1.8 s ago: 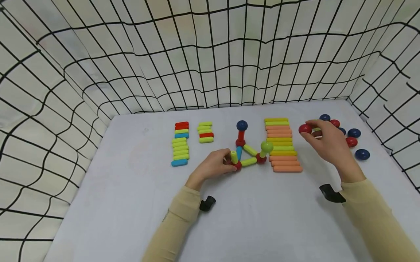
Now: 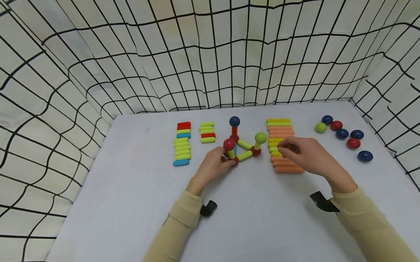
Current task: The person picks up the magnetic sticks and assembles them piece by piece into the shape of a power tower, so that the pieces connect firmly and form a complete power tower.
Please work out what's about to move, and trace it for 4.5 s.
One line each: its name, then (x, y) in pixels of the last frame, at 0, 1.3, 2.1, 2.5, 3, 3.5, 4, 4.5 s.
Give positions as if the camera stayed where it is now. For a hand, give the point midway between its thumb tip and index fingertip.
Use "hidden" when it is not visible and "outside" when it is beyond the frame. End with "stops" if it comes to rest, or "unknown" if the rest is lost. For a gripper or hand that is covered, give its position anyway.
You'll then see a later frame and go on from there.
red magnetic ball: (229, 145) (239, 156) (244, 160) (245, 160) (245, 161) (246, 161) (254, 145) (260, 140)
long orange stick: (289, 170) (280, 172) (255, 159) (254, 158) (254, 154) (254, 153) (244, 141) (247, 139)
left hand: (224, 160) (222, 141) (220, 148) (220, 148) (220, 149) (221, 152) (218, 161) (225, 162)
right hand: (269, 150) (269, 173) (246, 149) (244, 155) (242, 156) (242, 170) (249, 161) (282, 167)

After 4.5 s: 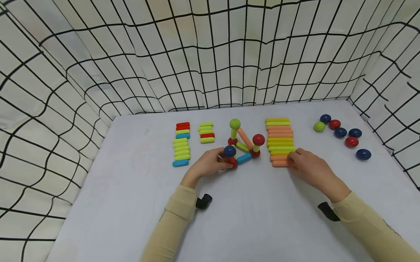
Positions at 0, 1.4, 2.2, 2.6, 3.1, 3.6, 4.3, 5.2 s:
red magnetic ball: (259, 140) (260, 136) (261, 135) (260, 136) (250, 125) (236, 126) (232, 126) (232, 126)
long orange stick: (245, 138) (245, 137) (245, 136) (244, 137) (237, 138) (232, 144) hidden hidden
long orange stick: (283, 164) (249, 152) (250, 150) (251, 150) (250, 139) (246, 142) (245, 138) (245, 137)
long orange stick: (280, 158) (280, 158) (280, 158) (280, 158) (280, 158) (280, 158) (280, 158) (254, 150)
left hand: (224, 162) (230, 163) (220, 134) (222, 138) (219, 148) (221, 160) (227, 162) (229, 162)
right hand: (281, 166) (239, 154) (237, 173) (236, 175) (247, 168) (252, 157) (275, 161) (244, 150)

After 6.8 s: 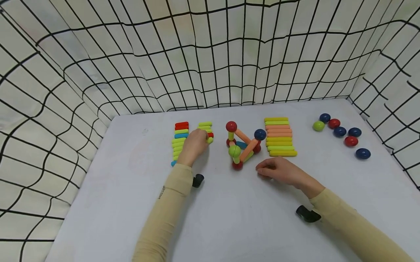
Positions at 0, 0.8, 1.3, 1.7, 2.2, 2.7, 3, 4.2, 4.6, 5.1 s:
magnetic stick-and-ball tower frame: (242, 148) (242, 148) (242, 148) (242, 148) (242, 148) (242, 148) (242, 148) (235, 140) stops
red magnetic ball: (231, 127) (231, 127) (231, 127) (231, 127) (231, 127) (231, 127) (232, 127) (243, 121) stops
long orange stick: (249, 150) (249, 150) (249, 150) (249, 150) (249, 150) (249, 150) (249, 150) (232, 133) stops
short lime stick: (209, 140) (230, 139) (233, 138) (233, 138) (233, 138) (232, 138) (232, 139) (230, 124) stops
short red stick: (210, 135) (210, 135) (210, 135) (210, 136) (209, 137) (214, 145) (228, 180) (223, 138) (225, 135) (227, 136)
left hand: (200, 143) (221, 137) (224, 138) (209, 133) (200, 138) (207, 149) (224, 175) (212, 135) (216, 134) (216, 134)
right hand: (248, 170) (250, 170) (250, 170) (250, 170) (251, 162) (245, 145) (245, 146) (237, 157) (237, 157) (235, 149)

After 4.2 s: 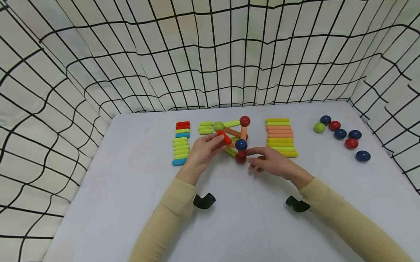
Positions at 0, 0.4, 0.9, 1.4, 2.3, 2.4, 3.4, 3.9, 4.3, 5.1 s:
magnetic stick-and-ball tower frame: (236, 140) (236, 140) (236, 140) (236, 140) (234, 140) (234, 140) (233, 139) (233, 144) (235, 146) (235, 157)
red magnetic ball: (245, 122) (245, 122) (245, 122) (245, 121) (245, 121) (245, 121) (245, 121) (231, 122) (228, 124) (222, 139)
long orange stick: (244, 133) (244, 133) (244, 133) (244, 133) (243, 133) (243, 133) (243, 133) (238, 132) (236, 134) (235, 146)
long orange stick: (233, 132) (233, 132) (233, 132) (234, 133) (227, 143) (227, 143) (227, 143) (236, 150) (238, 151) hidden
short lime stick: (232, 124) (232, 124) (232, 124) (232, 124) (232, 124) (232, 124) (232, 124) (227, 132) (227, 136) (228, 152)
short red stick: (224, 138) (227, 135) (228, 136) (228, 136) (228, 135) (228, 135) (229, 134) (236, 142) (239, 142) (244, 154)
short lime stick: (206, 132) (206, 132) (206, 132) (206, 132) (209, 132) (209, 132) (210, 122) (213, 136) (206, 133) (217, 121)
left hand: (214, 135) (217, 134) (218, 134) (219, 134) (200, 132) (199, 133) (205, 123) (208, 137) (200, 131) (210, 120)
right hand: (238, 157) (238, 157) (237, 149) (234, 146) (236, 159) (234, 160) (232, 160) (242, 152) (238, 157) (227, 163)

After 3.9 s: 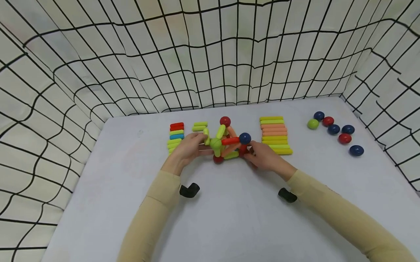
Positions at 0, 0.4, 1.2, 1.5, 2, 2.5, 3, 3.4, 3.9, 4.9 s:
magnetic stick-and-ball tower frame: (228, 144) (229, 146) (230, 157) (234, 161) (234, 161) (234, 161) (234, 161) (234, 161) (233, 155) (232, 148)
red magnetic ball: (225, 122) (221, 124) (216, 139) (217, 149) (217, 149) (217, 149) (216, 150) (216, 149) (215, 148) (216, 145)
long orange stick: (232, 132) (230, 133) (229, 146) (233, 152) (233, 152) (233, 152) (233, 153) (233, 153) (232, 149) (230, 141)
short lime stick: (220, 132) (221, 135) (222, 152) (229, 158) (229, 158) (230, 158) (229, 158) (229, 159) (229, 153) (231, 146)
short red stick: (230, 141) (233, 141) (238, 154) (244, 153) (245, 153) (244, 153) (243, 153) (244, 152) (242, 145) (240, 137)
short lime stick: (207, 136) (200, 134) (211, 121) (219, 127) (232, 138) (234, 142) (231, 145) (231, 145) (228, 140) (227, 134)
left hand: (202, 138) (193, 132) (203, 120) (211, 124) (224, 137) (224, 140) (221, 142) (211, 147) (214, 156) (197, 132)
right hand: (237, 152) (233, 157) (222, 163) (228, 164) (227, 160) (230, 164) (229, 163) (233, 165) (235, 156) (242, 162)

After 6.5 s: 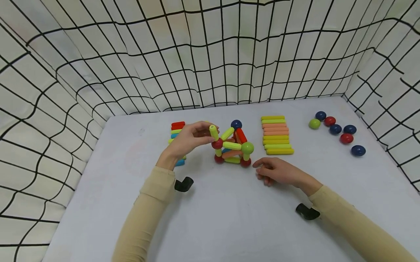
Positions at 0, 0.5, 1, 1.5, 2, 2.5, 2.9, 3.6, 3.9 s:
short lime stick: hidden hidden (204, 123) (224, 118) (238, 115) stops
short blue stick: (180, 163) (180, 163) (180, 163) (180, 163) (180, 163) (180, 163) (180, 163) (209, 161) (243, 151)
left hand: (208, 135) (206, 130) (195, 125) (216, 117) (230, 116) (222, 112) (180, 144) (201, 164) (235, 154)
right hand: (247, 169) (247, 169) (247, 170) (247, 169) (247, 169) (247, 165) (239, 156) (231, 158) (232, 158)

